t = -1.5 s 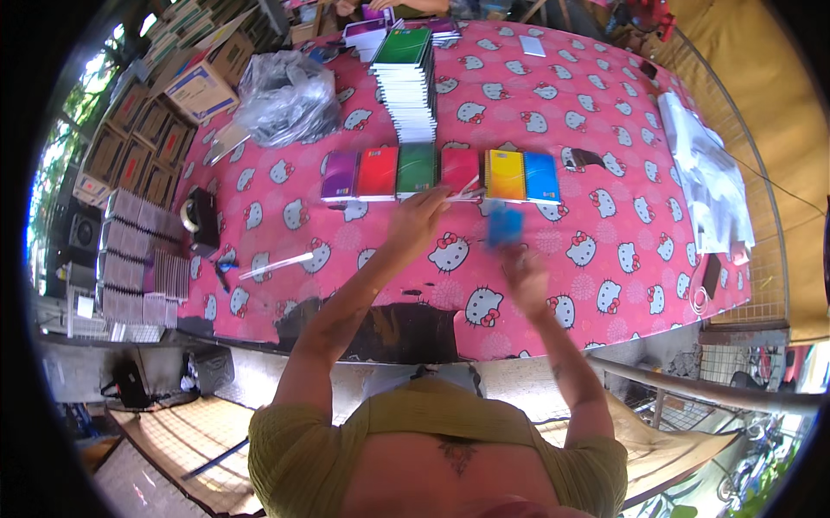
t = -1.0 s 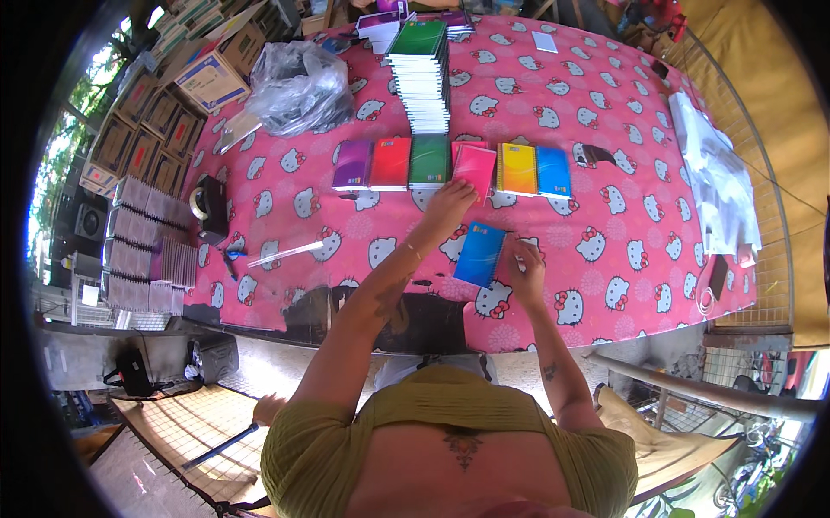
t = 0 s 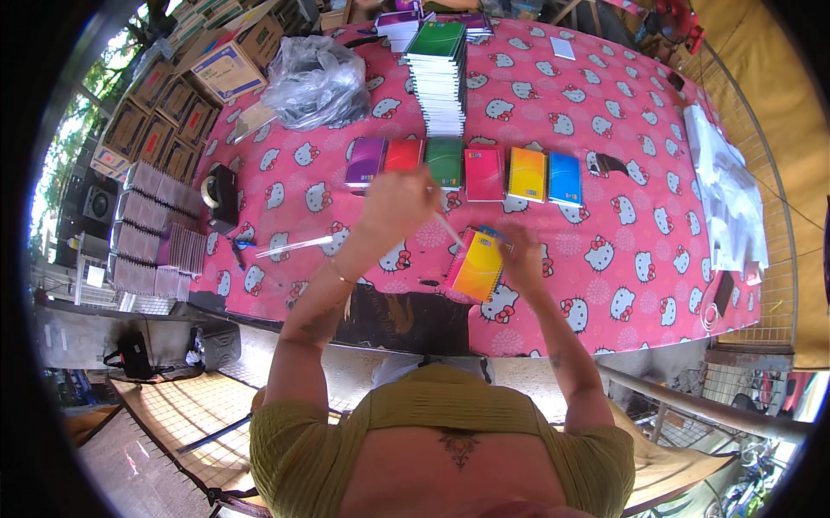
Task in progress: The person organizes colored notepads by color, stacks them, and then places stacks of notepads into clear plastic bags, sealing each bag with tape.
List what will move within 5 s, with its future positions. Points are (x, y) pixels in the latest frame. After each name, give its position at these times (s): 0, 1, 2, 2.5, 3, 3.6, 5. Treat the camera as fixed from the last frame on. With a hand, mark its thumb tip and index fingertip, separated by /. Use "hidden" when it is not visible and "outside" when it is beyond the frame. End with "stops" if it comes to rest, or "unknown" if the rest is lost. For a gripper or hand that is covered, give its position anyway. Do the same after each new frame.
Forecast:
red notepad: (441, 223) (454, 294) (454, 294) (454, 294) hidden hidden hidden
yellow notepad: (527, 174) (540, 173) (493, 271) (493, 271) hidden hidden hidden
purple notepad: (364, 162) (364, 162) (360, 165) (463, 282) hidden hidden hidden
stack of assorted notepads: hidden hidden hidden hidden (433, 300) (410, 282) (295, 254)
left hand: (434, 189)/(428, 183) (449, 225)/(455, 200) (356, 186)/(362, 171) (454, 243)/(450, 232) (415, 312)/(425, 301) (409, 304)/(402, 250) (283, 243)/(285, 251)
right hand: (497, 243)/(501, 226) (539, 199)/(536, 177) (476, 183)/(473, 172) (504, 257)/(507, 257) (445, 282)/(439, 277) (400, 302)/(451, 260) (312, 248)/(322, 249)

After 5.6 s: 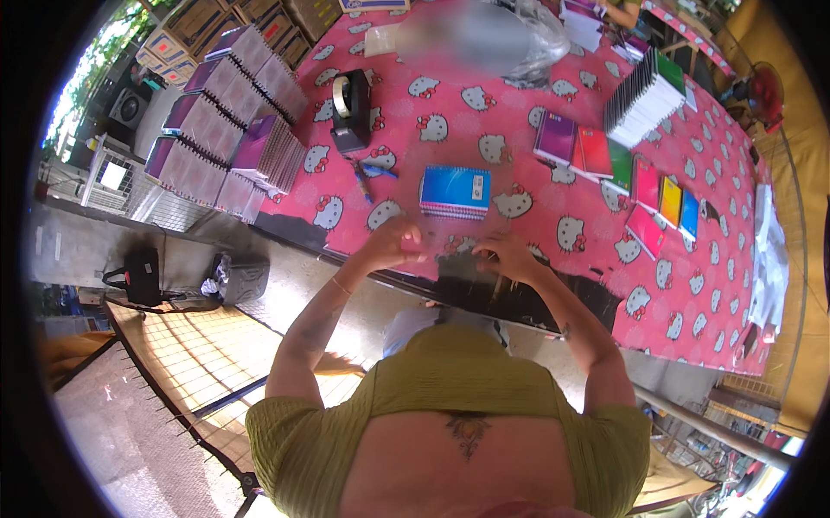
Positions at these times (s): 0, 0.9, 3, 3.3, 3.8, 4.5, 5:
clear plastic wrapper: (453, 215) (446, 199) (456, 191) stops
left hand: (422, 249)/(419, 241) (411, 193)/(408, 186) (458, 148)/(460, 143) (450, 165)/(451, 160) (444, 200)/(452, 191) (336, 144)/(329, 140) (335, 145)/(329, 147)
right hand: (480, 251)/(480, 239) (473, 198)/(477, 184) (432, 230)/(440, 202) (429, 228)/(438, 197) (437, 231)/(443, 201) (464, 220)/(462, 192) (466, 218)/(466, 195)

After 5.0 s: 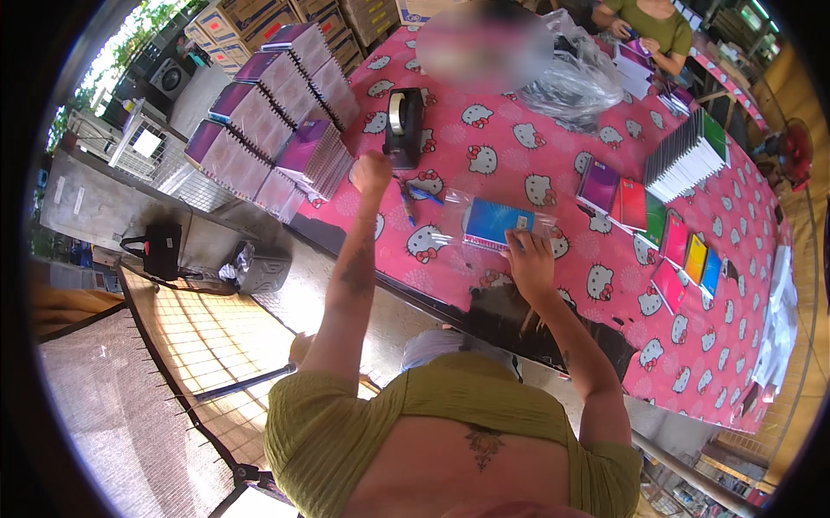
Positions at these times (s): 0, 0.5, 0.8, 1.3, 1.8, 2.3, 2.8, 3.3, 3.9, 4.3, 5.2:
left hand: (383, 159)/(377, 159) (499, 227)/(480, 226) (505, 253)/(502, 233) (454, 205)/(453, 189) (388, 154)/(392, 154) (476, 202)/(486, 189) (507, 207)/(514, 200) (494, 198)/(494, 189) (500, 203)/(502, 189) (491, 230)/(498, 211) (398, 138)/(395, 143)
right hand: (505, 253)/(509, 231) (501, 254)/(508, 231) (506, 222)/(514, 203) (527, 220)/(527, 188) (501, 227)/(502, 208) (479, 224)/(483, 198) (504, 256)/(508, 224) (510, 186)/(505, 180) (512, 198)/(503, 183) (513, 231)/(513, 209) (517, 214)/(529, 194)

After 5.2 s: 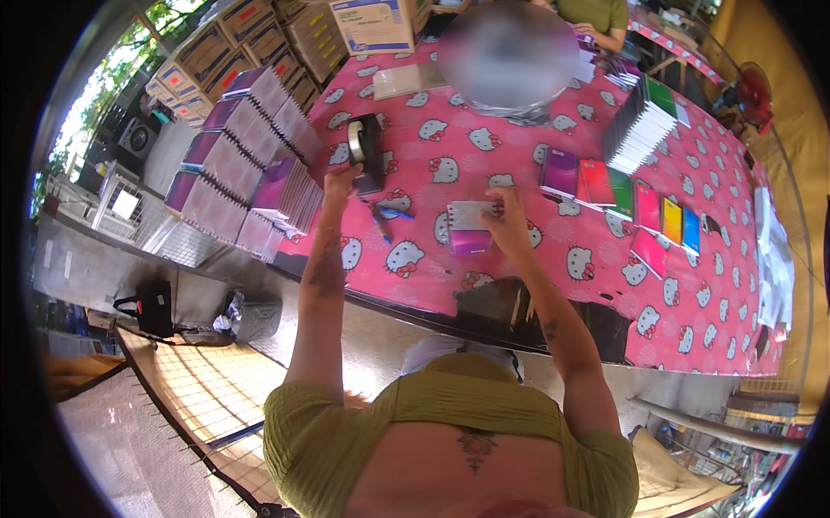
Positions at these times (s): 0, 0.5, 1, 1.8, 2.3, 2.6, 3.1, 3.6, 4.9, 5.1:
stack of assorted notepads: (471, 227) (467, 227) (467, 226) (471, 236) (468, 241) (462, 247) (460, 243) (468, 253) (471, 241) (478, 239)
clear plastic wrapper: (471, 221) (467, 223) (467, 222) (472, 232) (466, 233) (459, 238) (461, 231) (470, 236) (471, 236) (478, 237)
left hand: (359, 165)/(358, 170) (404, 183)/(400, 178) (463, 199)/(465, 201) (456, 248)/(443, 217) (363, 168)/(365, 169) (355, 181)/(355, 182) (443, 225)/(454, 216) (475, 231)/(485, 222) (476, 227)/(468, 218) (445, 190)/(443, 185)
right hand: (482, 214)/(491, 192) (477, 217)/(487, 195) (485, 211)/(498, 189) (480, 251)/(486, 222) (459, 249)/(465, 227) (451, 253)/(456, 235) (447, 253)/(451, 226) (470, 277)/(469, 246) (480, 237)/(488, 209) (486, 232)/(493, 211)

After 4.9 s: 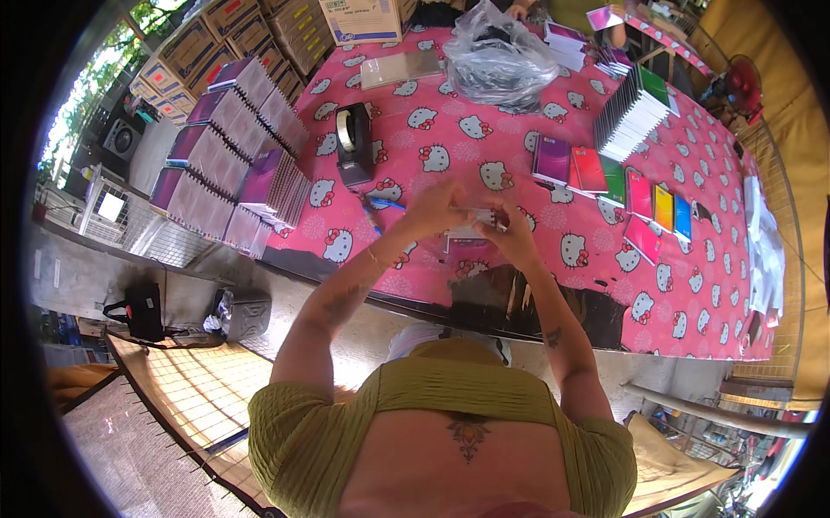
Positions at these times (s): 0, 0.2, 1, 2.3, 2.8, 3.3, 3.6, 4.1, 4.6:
pink notepad: (641, 238) (641, 238) (641, 238) (641, 238) (641, 238) (652, 239) (656, 241) (646, 242) (607, 279)
stack of assorted notepads: (468, 229) (475, 227) (470, 228) (425, 207) (272, 165) (281, 180) stops
clear plastic wrapper: (468, 224) (475, 225) (470, 225) (425, 207) (272, 165) (281, 180) stops
blue notepad: (682, 218) (682, 218) (682, 218) (682, 218) (682, 218) (682, 218) (690, 220) (628, 289) (621, 298)
green notepad: (613, 180) (613, 180) (613, 180) (613, 180) (613, 180) (613, 180) (613, 180) (613, 180) (636, 181)
left hand: (472, 215)/(464, 207) (440, 178)/(438, 173) (353, 153)/(353, 162) (438, 239)/(416, 191) (285, 158)/(282, 129) (470, 212)/(484, 185) (635, 271)/(648, 260) (625, 252)/(644, 242) (582, 189)/(592, 175)
right hand: (476, 225)/(484, 197) (482, 220)/(489, 199) (478, 223)/(486, 202) (434, 194)/(440, 176) (447, 232)/(443, 222) (629, 241)/(639, 232) (674, 232)/(679, 216) (647, 276)/(643, 271) (603, 202)/(601, 186)

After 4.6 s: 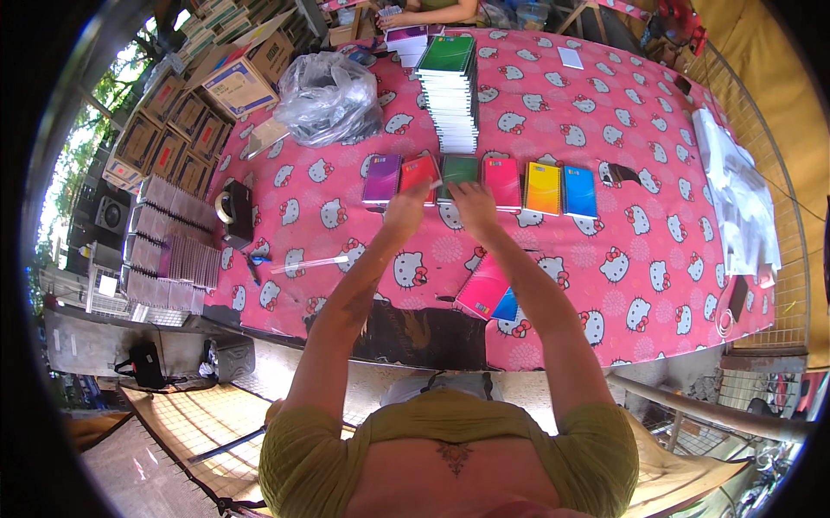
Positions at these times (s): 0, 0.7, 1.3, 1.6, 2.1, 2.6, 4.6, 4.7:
green notepad: (459, 175) (518, 316) (518, 316) (518, 316) (518, 316) (518, 316) hidden hidden
red notepad: (419, 175) (482, 320) (482, 320) (482, 320) (482, 320) (482, 320) hidden hidden
yellow notepad: (542, 188) (549, 187) (514, 296) (514, 296) (514, 296) (514, 296) hidden hidden
red notepad: hidden (423, 175) (497, 288) (491, 283) (491, 283) (491, 283) hidden hidden
green notepad: hidden (461, 179) (461, 179) (461, 179) (500, 159) (624, 258) hidden hidden
purple notepad: (381, 179) (381, 179) (381, 179) (382, 175) (390, 176) (390, 176) (471, 303) (471, 307)
left hand: (422, 199)/(428, 180) (436, 201)/(434, 185) (485, 308)/(489, 292) (398, 191)/(391, 173) (458, 190)/(455, 173) (496, 209)/(507, 197) (448, 311)/(451, 286) (445, 318)/(450, 292)
right hand: (460, 203)/(453, 187) (556, 216)/(551, 196) (543, 286)/(545, 275) (503, 243)/(502, 229) (519, 176)/(518, 176) (637, 292)/(628, 283) (485, 288)/(484, 279) (485, 291)/(480, 282)

